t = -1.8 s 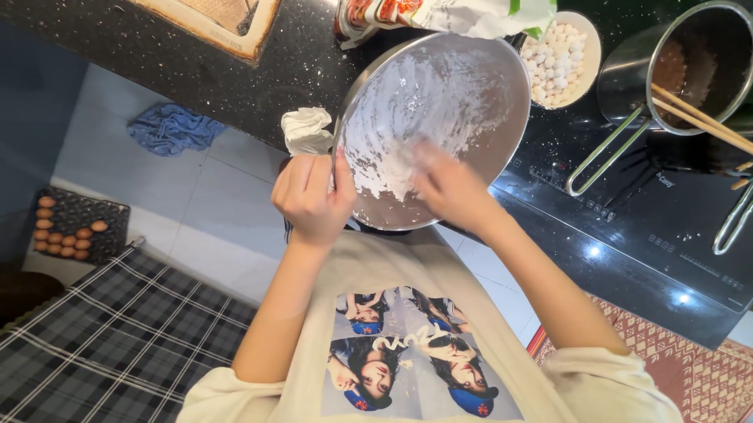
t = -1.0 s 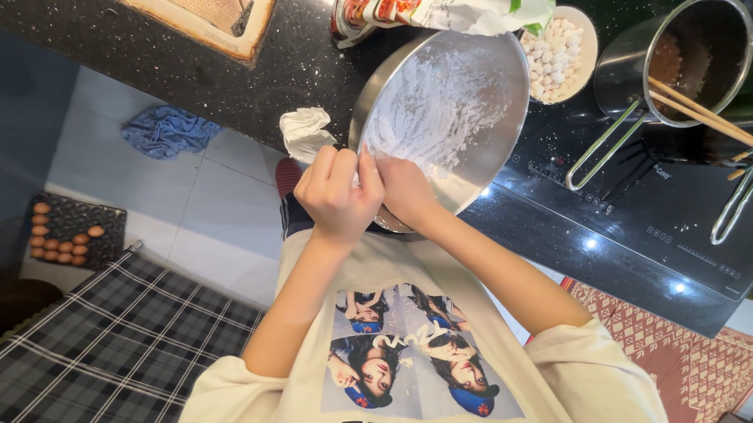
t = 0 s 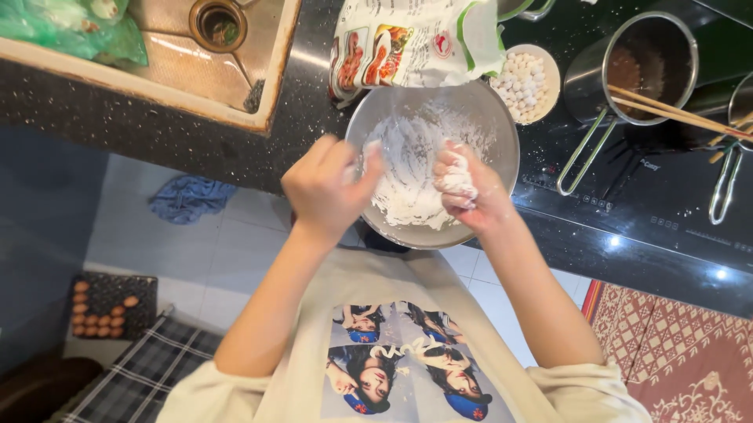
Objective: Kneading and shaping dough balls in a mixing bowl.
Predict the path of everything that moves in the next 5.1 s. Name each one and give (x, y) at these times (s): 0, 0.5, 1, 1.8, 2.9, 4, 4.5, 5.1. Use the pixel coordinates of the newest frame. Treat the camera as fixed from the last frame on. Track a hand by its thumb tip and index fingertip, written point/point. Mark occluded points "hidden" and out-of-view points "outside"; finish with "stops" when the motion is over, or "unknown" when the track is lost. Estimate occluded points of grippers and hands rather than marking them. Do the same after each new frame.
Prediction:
steel mixing bowl: (432, 162) (432, 162) (432, 162) (432, 162) (432, 162) (418, 155) (424, 146) (421, 140)
lump of white dough: (459, 179) (516, 67) (492, 66) (531, 92) (404, 173) (399, 153) hidden hidden
printed white and green flour bag: (418, 42) (434, 29) (443, 11) (392, 58) stops
left hand: (370, 144)/(347, 168) (477, 45)/(460, 37) (494, 27)/(472, 29) (473, 92)/(433, 34) (395, 162)/(399, 154) (356, 160)/(349, 174) (362, 170)/(357, 180) (354, 159)/(347, 174)
right hand: (453, 142)/(456, 161) (531, 10)/(535, 44) (489, 16)/(478, 21) (557, 113)/(547, 113) (402, 202)/(399, 144) (386, 184)/(388, 159) (382, 199)/(372, 167) (414, 192)/(420, 149)

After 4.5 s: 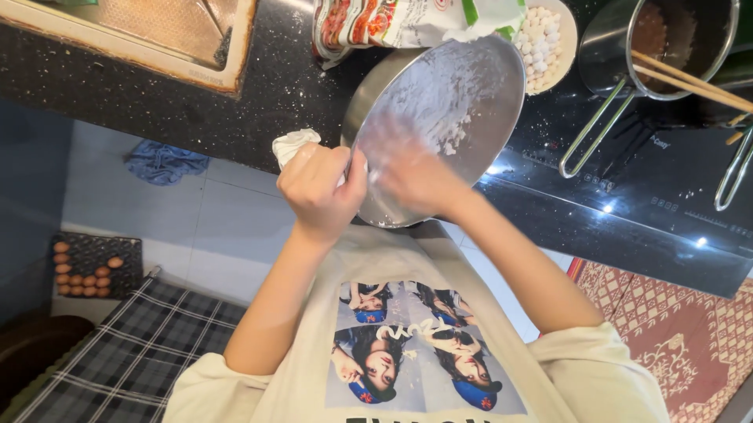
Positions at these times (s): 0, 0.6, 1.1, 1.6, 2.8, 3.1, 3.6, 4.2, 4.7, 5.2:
steel mixing bowl: (434, 129) (435, 121) (437, 118) (430, 120) (412, 132) (454, 141) stops
lump of white dough: hidden hidden (393, 159) hidden (395, 153) (421, 152) outside (483, 19) (494, 68) (503, 109)
printed white and green flour bag: (418, 21) (418, 21) (418, 21) (418, 21) (418, 21) (418, 21) outside outside outside outside
left hand: (355, 150)/(349, 161) (346, 137)/(337, 155) (351, 136)/(342, 152) (363, 145)/(355, 161) (327, 140)/(315, 161) (291, 116)/(284, 139) (465, 8)/outside outside outside (368, 66)/(334, 76)
right hand: (376, 177)/(366, 141) (412, 170)/(420, 121) (397, 183)/(393, 144) (377, 158)/(384, 140) (388, 121)/(396, 146) (416, 113)/(425, 143) outside outside/(481, 2) outside (533, 97)/(504, 100)

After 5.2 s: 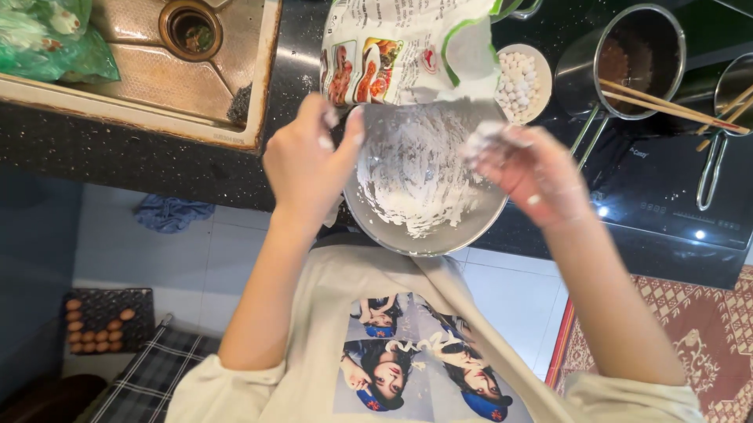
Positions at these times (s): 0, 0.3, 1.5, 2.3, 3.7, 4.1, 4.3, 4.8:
steel mixing bowl: (426, 173) (423, 169) (409, 154) (418, 154) (423, 180) stops
lump of white dough: (485, 142) (401, 152) hidden (369, 209) hidden hidden (401, 177) (418, 173)
printed white and green flour bag: (409, 52) (409, 52) (409, 52) (409, 52) (400, 22) (400, 90) stops
left hand: (365, 116)/(336, 125) (353, 158)/(335, 169) (342, 175)/(341, 180) (347, 170)/(344, 181) (415, 63)/(400, 59) (396, 120)/(367, 83) (386, 197)/(395, 156) (407, 179)/(407, 163)
right hand: (508, 131)/(485, 134) (398, 167)/(387, 141) (384, 199)/(404, 159) (359, 180)/(348, 195) (444, 33)/(415, 20) (498, 74)/(463, 73) (457, 159)/(433, 155) (433, 175)/(427, 171)

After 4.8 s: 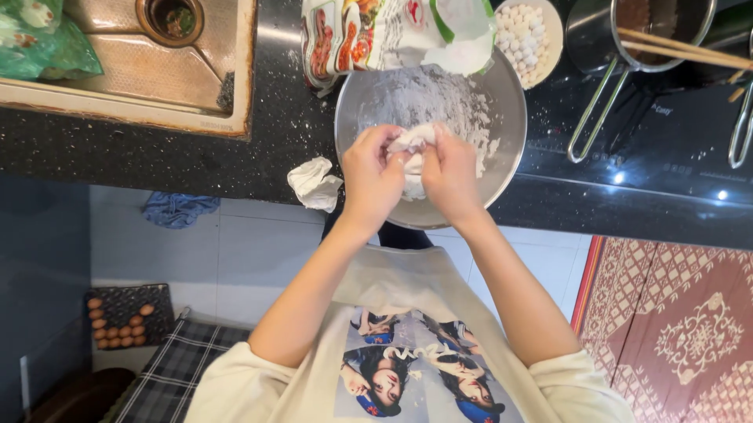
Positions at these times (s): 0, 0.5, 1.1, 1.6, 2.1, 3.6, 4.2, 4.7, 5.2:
steel mixing bowl: (431, 135) (431, 135) (431, 135) (431, 135) (411, 141) (418, 136) stops
lump of white dough: (413, 143) (422, 130) (432, 148) (410, 158) (393, 168) (409, 142) (409, 129) (423, 130) (436, 129)
left hand: (401, 150)/(400, 133) (401, 139)/(402, 121) (448, 200)/(424, 119) (390, 154)/(385, 156) (345, 140)/(312, 101) (390, 151)/(389, 127) (397, 150)/(390, 125) (405, 176)/(408, 133) (428, 121)/(434, 109)
right hand: (430, 144)/(423, 140) (446, 131)/(419, 136) (436, 137)/(419, 130) (410, 174)/(403, 128) (403, 180)/(395, 156) (435, 159)/(431, 133) (419, 127)/(416, 115) (429, 142)/(417, 114) (449, 131)/(436, 120)

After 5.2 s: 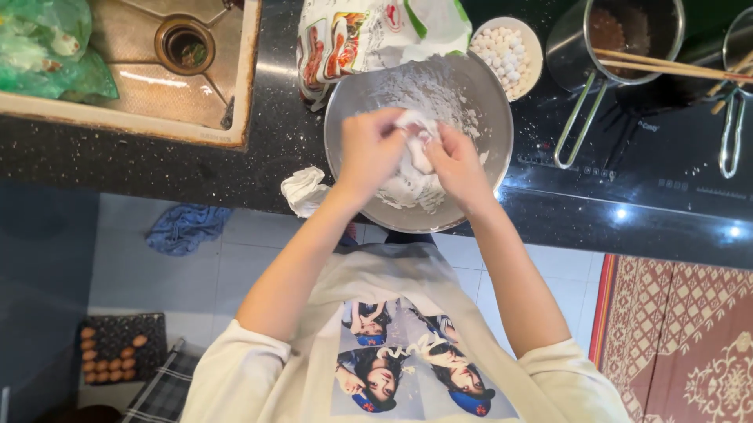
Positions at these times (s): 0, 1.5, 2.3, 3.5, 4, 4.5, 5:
lump of white dough: (418, 136) (406, 120) (417, 145) (420, 164) (387, 191) (414, 168) (422, 141)
left hand: (409, 127)/(415, 117) (401, 124)/(400, 101) (395, 146)/(389, 143) (333, 147)/(318, 109) (341, 142)/(326, 108) (415, 152)/(398, 120) (415, 108)/(405, 128)
right hand: (431, 139)/(419, 129) (429, 158)/(422, 117) (422, 155)/(412, 138) (426, 164)/(423, 155) (396, 185)/(386, 179) (413, 161)/(400, 133) (437, 117)/(410, 122)

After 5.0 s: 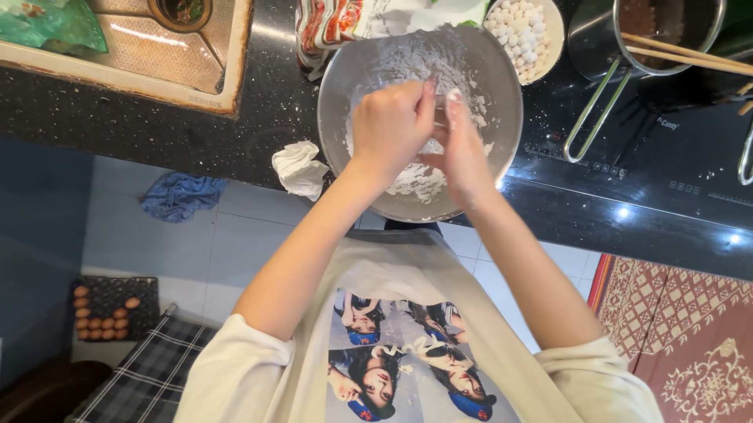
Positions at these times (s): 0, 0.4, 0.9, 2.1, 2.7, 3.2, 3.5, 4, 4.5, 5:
lump of white dough: (435, 123) (425, 125) (413, 126) (461, 130) (411, 125) (405, 130) (403, 143) (413, 139) (465, 134) (422, 116)
left hand: (431, 86)/(418, 107) (405, 84)/(407, 87) (391, 59)/(400, 107) (452, 103)/(445, 84) (398, 120)/(406, 100) (399, 121)/(399, 128) (388, 106)/(402, 126) (354, 87)/(448, 111) (454, 171)/(440, 107) (413, 134)/(410, 128)
right hand: (455, 97)/(424, 101) (426, 58)/(417, 93) (433, 67)/(418, 114) (488, 78)/(453, 108) (432, 138)/(434, 90) (433, 83)/(434, 133) (414, 122)/(425, 103) (404, 120)/(403, 118) (506, 83)/(482, 133) (422, 114)/(420, 95)

